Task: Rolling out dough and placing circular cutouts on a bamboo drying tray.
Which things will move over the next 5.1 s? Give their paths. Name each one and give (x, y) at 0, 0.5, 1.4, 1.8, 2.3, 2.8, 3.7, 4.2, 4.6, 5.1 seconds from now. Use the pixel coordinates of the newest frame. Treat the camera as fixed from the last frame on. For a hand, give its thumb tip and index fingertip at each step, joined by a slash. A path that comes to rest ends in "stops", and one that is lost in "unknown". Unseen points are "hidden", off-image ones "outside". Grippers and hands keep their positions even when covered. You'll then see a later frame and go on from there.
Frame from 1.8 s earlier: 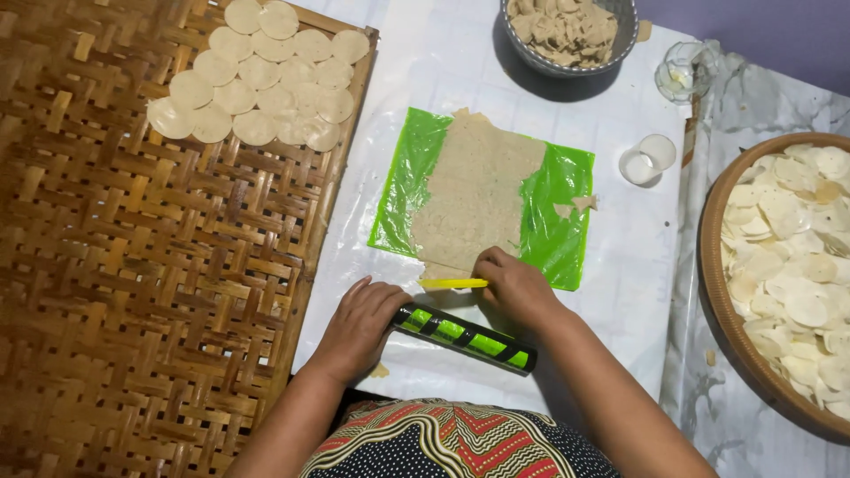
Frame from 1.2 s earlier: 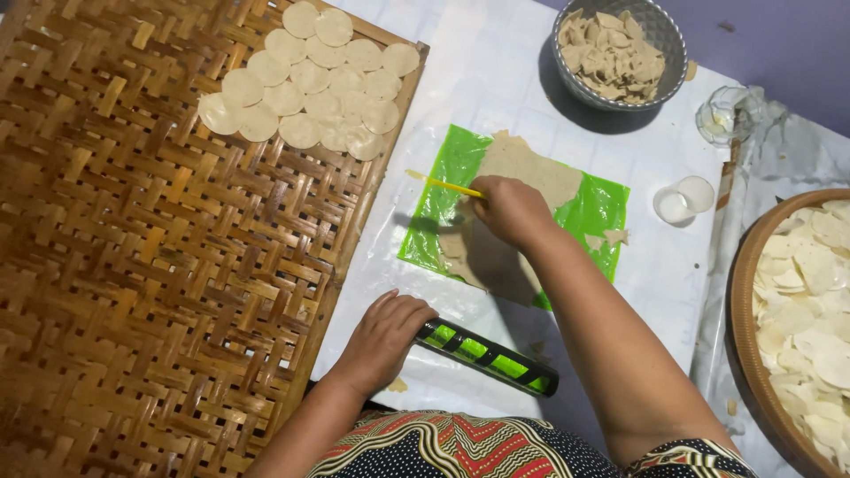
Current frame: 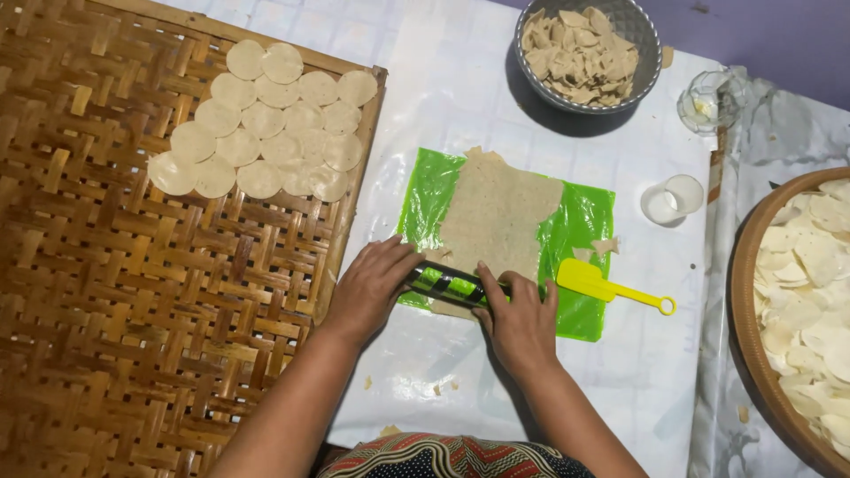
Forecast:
green and black striped rolling pin: (460, 287) (468, 237) (447, 285) (438, 300) (461, 228) (466, 206) (468, 181) (501, 139) (482, 216) (492, 177)
left hand: (413, 289)/(423, 254) (436, 178)/(433, 153) (406, 258)/(393, 218) (362, 298)/(383, 265) (432, 181)/(419, 155) (425, 197)/(416, 165) (447, 141)/(432, 111) (463, 85)/(457, 57) (476, 208)/(468, 173) (486, 111)/(466, 87)
right hand: (475, 309)/(480, 268) (491, 193)/(502, 175) (466, 275)/(486, 238) (480, 323)/(474, 289) (480, 209)/(505, 187) (473, 234)/(502, 199) (483, 168)/(515, 143) (530, 180)/(538, 142) (497, 228)/(521, 189) (553, 190)/(564, 181)

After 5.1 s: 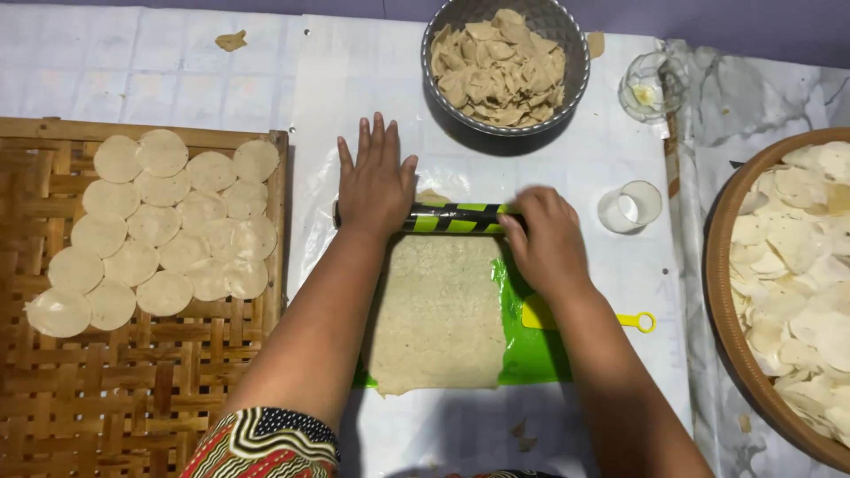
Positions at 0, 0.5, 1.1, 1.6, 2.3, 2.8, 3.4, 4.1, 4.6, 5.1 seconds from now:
green and black striped rolling pin: (438, 218) (434, 264) (497, 304) (486, 301) (486, 301) (486, 301) (486, 301) (421, 290) (424, 296) (421, 283)
yellow plastic spatula: (571, 316) (581, 327) (550, 111) (490, 79) (482, 90) (399, 238) (479, 237) (494, 248) stops
lump of beige dough: hidden hidden hidden hidden (442, 31) (322, 226) (303, 385) stops
left hand: (415, 153)/(392, 126) (420, 280)/(411, 241) (484, 280)/(469, 240) (451, 107)/(413, 70) (455, 117)/(417, 77) (361, 252)/(349, 209) (328, 302)/(324, 271) (360, 228)/(359, 202) (364, 251)/(354, 213) (365, 245)/(350, 209)
right hand: (504, 220)/(514, 206) (587, 335)/(593, 329) (549, 124)/(555, 127) (493, 91)/(494, 91) (490, 98)/(492, 109) (414, 245)/(418, 244) (497, 274)/(501, 252) (420, 305)/(401, 263) (405, 305)/(426, 255) (406, 279)/(430, 237)

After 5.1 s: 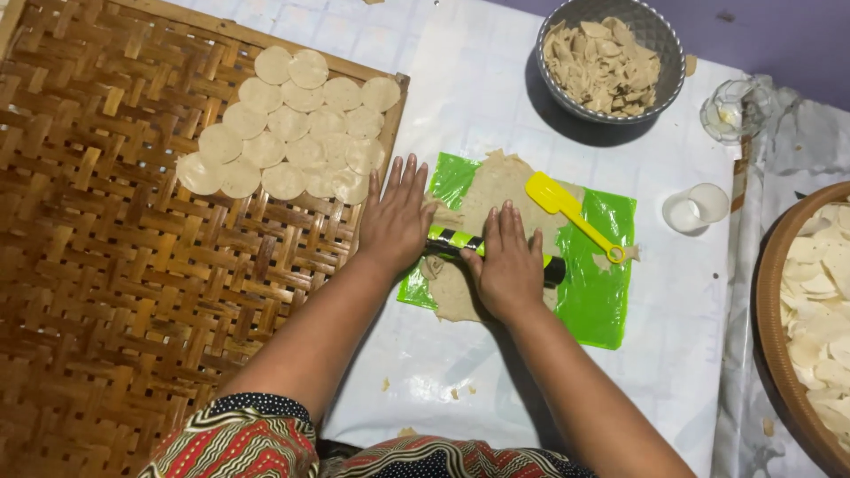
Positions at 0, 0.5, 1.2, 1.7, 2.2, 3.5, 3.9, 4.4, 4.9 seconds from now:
green and black striped rolling pin: (478, 250) (468, 277) (469, 254) (460, 272) (445, 299) (469, 223) (466, 241) (479, 226) (472, 231)
yellow plastic spatula: (572, 215) (572, 215) (572, 215) (572, 215) (572, 215) (572, 215) (572, 215) (563, 234) (601, 234)
left hand: (433, 202)/(424, 168) (422, 224)/(409, 187) (417, 187)/(409, 153) (415, 221)/(403, 188) (404, 269)/(390, 234) (440, 158)/(429, 130) (434, 195)/(421, 162) (443, 163)/(427, 134) (417, 208)/(408, 177)
right hand: (463, 244)/(491, 212) (477, 257)/(499, 226) (478, 215)/(493, 188) (475, 246)/(493, 216) (462, 287)/(477, 249) (494, 178)/(509, 156) (484, 222)/(500, 195) (568, 258)/(582, 257) (471, 260)/(488, 223)

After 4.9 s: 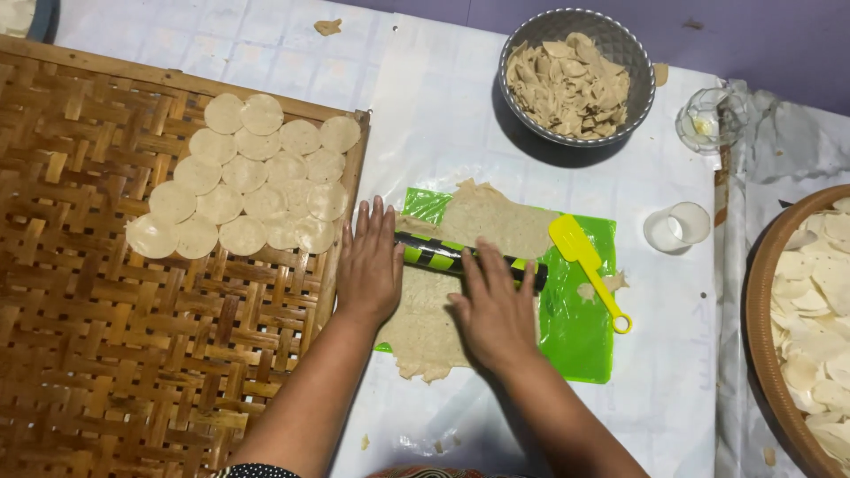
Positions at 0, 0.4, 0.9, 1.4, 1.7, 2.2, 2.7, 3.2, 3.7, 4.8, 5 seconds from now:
green and black striped rolling pin: (458, 260) (466, 214) (475, 192) (446, 268) (449, 226) (446, 239) (449, 227) (445, 212) (464, 168) (466, 176) (470, 175)
left hand: (400, 240)/(390, 205) (425, 159)/(415, 131) (413, 104)/(419, 74) (409, 245)/(400, 211) (424, 155)/(415, 126) (410, 186)/(397, 153) (414, 171)/(397, 142) (410, 179)/(400, 150) (418, 89)/(410, 68) (440, 98)/(419, 78) (430, 99)/(420, 71)
right hand: (459, 290)/(475, 249) (458, 203)/(481, 180) (487, 218)/(494, 184) (436, 280)/(456, 237) (454, 188)/(472, 164) (434, 224)/(461, 188) (435, 214)/(461, 177) (448, 211)/(482, 178) (482, 199)/(486, 161) (484, 165)/(497, 149) (493, 202)/(500, 163)

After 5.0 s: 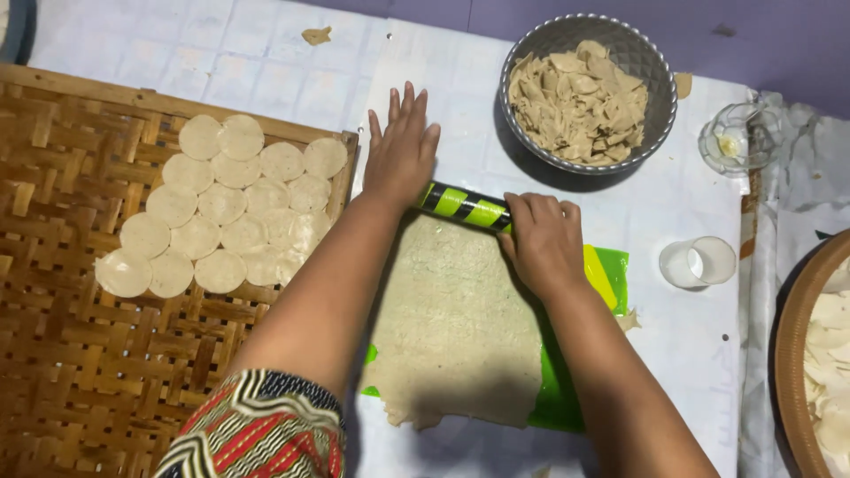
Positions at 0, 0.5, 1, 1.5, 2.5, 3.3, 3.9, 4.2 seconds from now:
green and black striped rolling pin: (475, 210) (459, 294) (470, 280) (470, 280) (470, 280) (471, 217) (481, 201) (482, 246)
yellow plastic spatula: (603, 283) (596, 271) (608, 294) (507, 211) (625, 274) stops
thin strip of beige dough: hidden (489, 199) (489, 199) (490, 197) (459, 226) hidden hidden hidden
left hand: (433, 130)/(422, 96) (428, 277)/(421, 250) (465, 200)/(470, 184) (463, 182)/(477, 177) (448, 221)/(450, 216) (428, 180)/(423, 161) (426, 142)/(423, 114) (427, 241)/(419, 210)
right hand: (500, 239)/(508, 197) (583, 292)/(596, 288) (604, 320)/(623, 317) (538, 222)/(520, 216) (552, 281)/(554, 263) (478, 217)/(491, 186) (492, 231)/(494, 190) (482, 268)/(490, 227)

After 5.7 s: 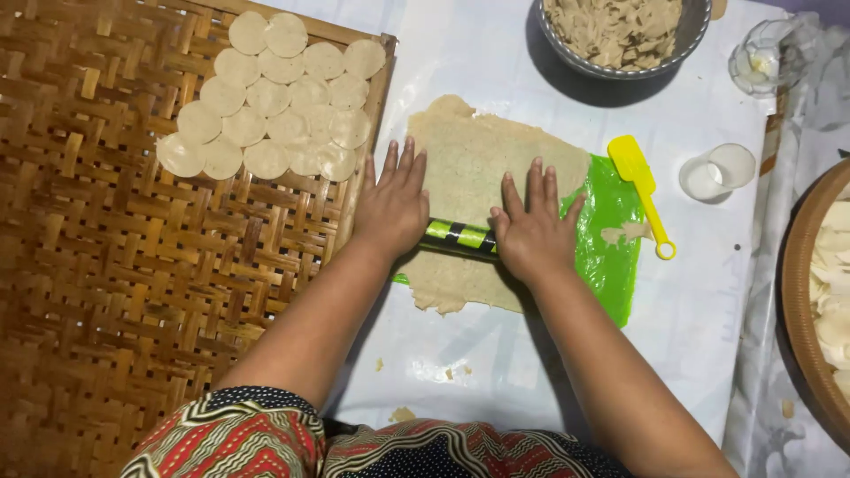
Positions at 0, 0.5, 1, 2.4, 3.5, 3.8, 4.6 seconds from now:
green and black striped rolling pin: (467, 240) (466, 279) (467, 302) (505, 269) (505, 183) stops
yellow plastic spatula: (644, 193) (644, 193) (644, 193) (644, 193) (475, 304) (424, 290) (558, 358)
left hand: (424, 190)/(422, 154) (417, 220)/(406, 182) (416, 264)/(412, 223) (488, 236)/(475, 191) (370, 271)/(382, 261) (383, 318)/(372, 296) (447, 328)/(442, 324)
right hand: (495, 203)/(509, 178) (501, 230)/(525, 198) (498, 270)/(511, 237) (539, 249)/(548, 224) (488, 316)/(486, 311) (437, 300)/(435, 297) (561, 365)/(567, 364)

